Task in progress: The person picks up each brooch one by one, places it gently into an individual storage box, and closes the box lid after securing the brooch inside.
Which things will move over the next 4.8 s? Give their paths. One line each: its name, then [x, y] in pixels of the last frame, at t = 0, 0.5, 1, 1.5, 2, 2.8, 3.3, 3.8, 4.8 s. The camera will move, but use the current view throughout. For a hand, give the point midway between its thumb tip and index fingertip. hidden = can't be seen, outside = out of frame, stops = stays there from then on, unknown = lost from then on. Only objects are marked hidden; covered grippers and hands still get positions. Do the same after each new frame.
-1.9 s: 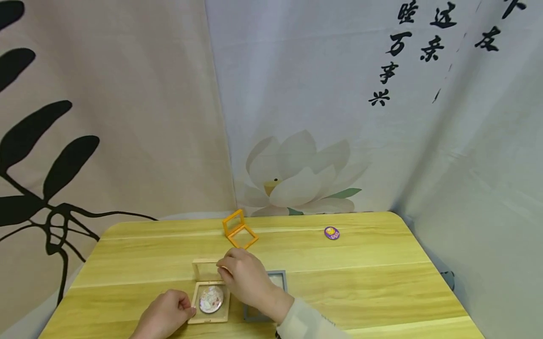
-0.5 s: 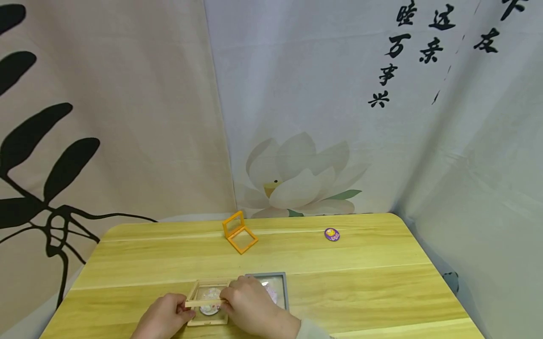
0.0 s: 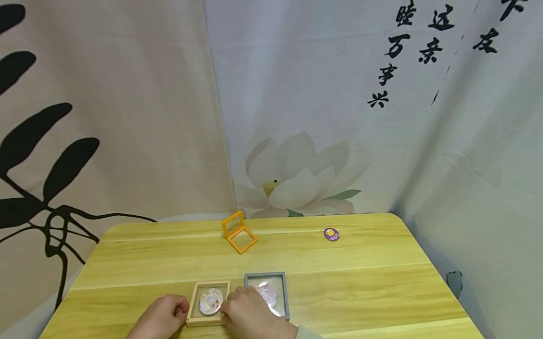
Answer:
right hand: [221, 318] [221, 320] [220, 319] [219, 321] [220, 315] [260, 250] [291, 230] [311, 224] [323, 232]

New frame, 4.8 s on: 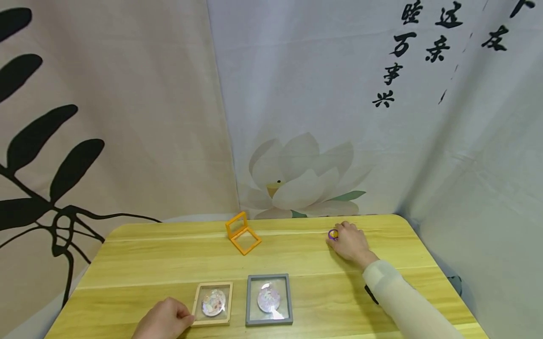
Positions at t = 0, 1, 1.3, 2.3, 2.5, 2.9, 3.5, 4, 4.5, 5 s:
small orange display box: [243, 234] [243, 234] [243, 234] [243, 234] [243, 234] [247, 235] [255, 238] [264, 242] [268, 243] [272, 246]
purple and yellow round brooch: [335, 234] [335, 235] [334, 235] [335, 234] [335, 234] [334, 235] [328, 228] [321, 228] [314, 228] [305, 231]
left hand: [189, 321] [211, 264] [218, 253] [236, 250] [237, 251] [239, 252] [245, 255] [251, 257] [254, 259] [258, 260]
right hand: [327, 233] [327, 236] [326, 236] [326, 235] [326, 236] [326, 236] [319, 229] [312, 227] [304, 228] [296, 230]

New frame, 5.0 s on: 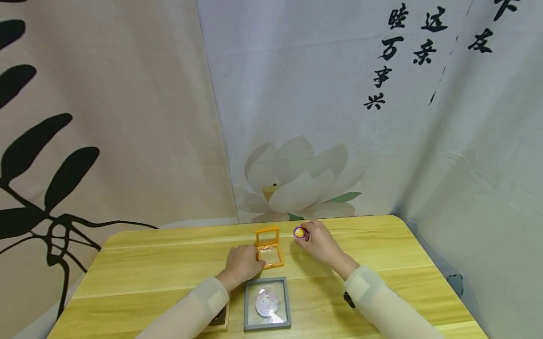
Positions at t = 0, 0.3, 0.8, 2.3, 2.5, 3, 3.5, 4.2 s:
purple and yellow round brooch: [301, 234] [295, 236] [283, 244] [271, 256] stops
right hand: [292, 234] [286, 236] [274, 244] [265, 259] [265, 260] [268, 250] [275, 231] [276, 240]

